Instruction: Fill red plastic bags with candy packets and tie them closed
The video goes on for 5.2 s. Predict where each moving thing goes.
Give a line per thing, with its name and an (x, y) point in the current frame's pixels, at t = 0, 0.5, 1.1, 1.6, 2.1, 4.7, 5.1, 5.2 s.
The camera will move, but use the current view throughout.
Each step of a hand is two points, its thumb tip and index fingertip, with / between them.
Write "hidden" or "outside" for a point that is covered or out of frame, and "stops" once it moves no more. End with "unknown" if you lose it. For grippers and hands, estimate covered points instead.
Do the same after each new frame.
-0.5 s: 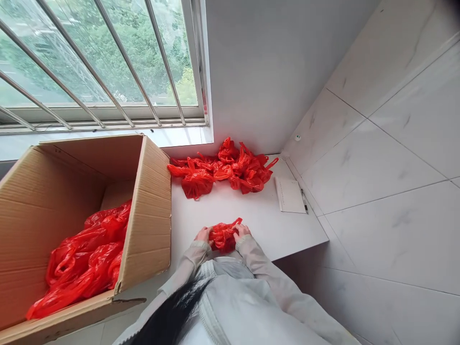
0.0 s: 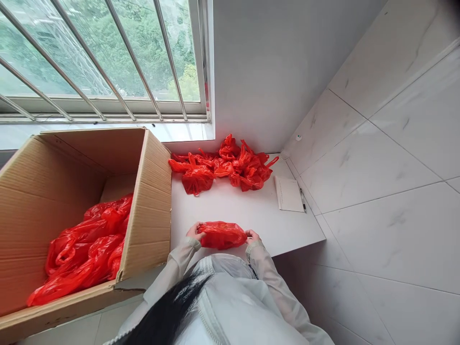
red plastic bag: (221, 235) (224, 235) (226, 220) (224, 220) (228, 221) hidden (223, 225) (225, 224)
right hand: (245, 238)/(242, 235) (236, 228)/(235, 226) (252, 226)/(251, 222) (248, 223)/(248, 222) (257, 218)/(259, 210) unknown

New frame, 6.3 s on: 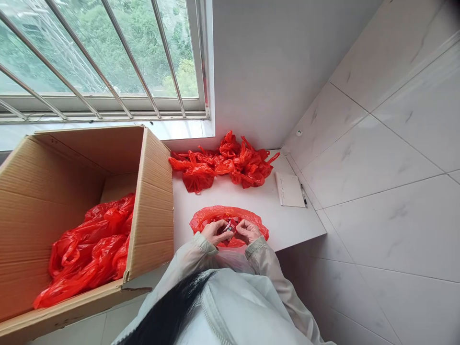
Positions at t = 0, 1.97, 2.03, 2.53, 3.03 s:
left hand: (233, 233)/(227, 235) (205, 228)/(207, 215) (203, 228)/(206, 214) (205, 234)/(209, 222) (226, 236)/(221, 219)
right hand: (235, 226)/(238, 230) (225, 226)/(226, 225) (224, 225)/(224, 223) (208, 229)/(210, 223) (231, 224)/(225, 228)

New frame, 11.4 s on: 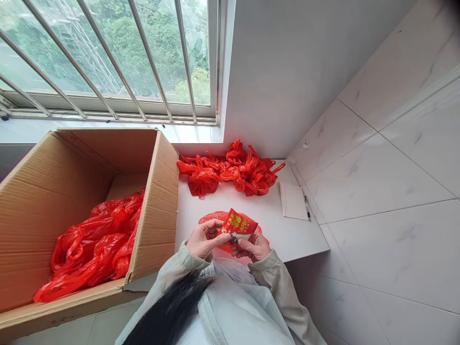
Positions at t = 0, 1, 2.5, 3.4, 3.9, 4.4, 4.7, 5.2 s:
red plastic bag: (224, 226) (224, 226) (224, 226) (224, 226) (224, 226) (224, 226) (224, 226) (235, 228)
red snack packet with gold lettering: (239, 227) (238, 237) (228, 231) (237, 244) (232, 243) (237, 245) (239, 251) (241, 255)
right hand: (238, 241)/(231, 240) (246, 240)/(238, 231) (247, 228)/(246, 220) (240, 229)/(232, 227) (236, 232)/(234, 231) (240, 234)/(241, 236) (239, 247)/(239, 238) (243, 245)/(241, 244)

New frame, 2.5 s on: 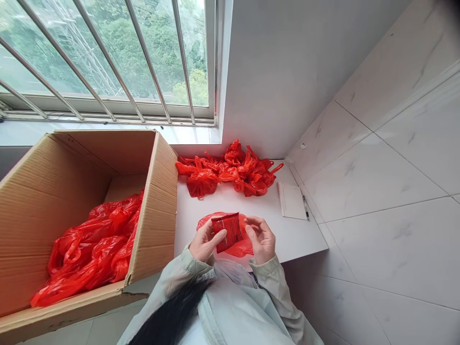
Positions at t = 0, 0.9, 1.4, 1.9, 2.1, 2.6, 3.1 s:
red snack packet with gold lettering: (228, 231) (237, 244) (232, 244) (236, 245) (238, 251) (241, 255) (230, 229)
right hand: (246, 228)/(245, 220) (240, 229)/(232, 228) (236, 232)/(233, 232) (239, 234)/(241, 236) (239, 247)/(239, 238) (243, 245)/(241, 244) (229, 228)/(226, 233)

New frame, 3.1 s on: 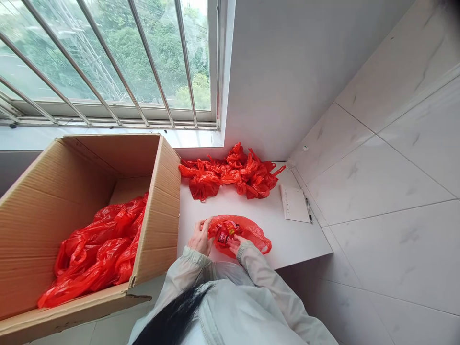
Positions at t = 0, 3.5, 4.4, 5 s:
left hand: (208, 236)/(211, 218) (220, 231)/(214, 217) (239, 242)/(233, 243) (245, 250)/(238, 244)
right hand: (231, 230)/(229, 236) (239, 230)/(242, 226) (239, 244)/(239, 237) (235, 249)/(241, 240)

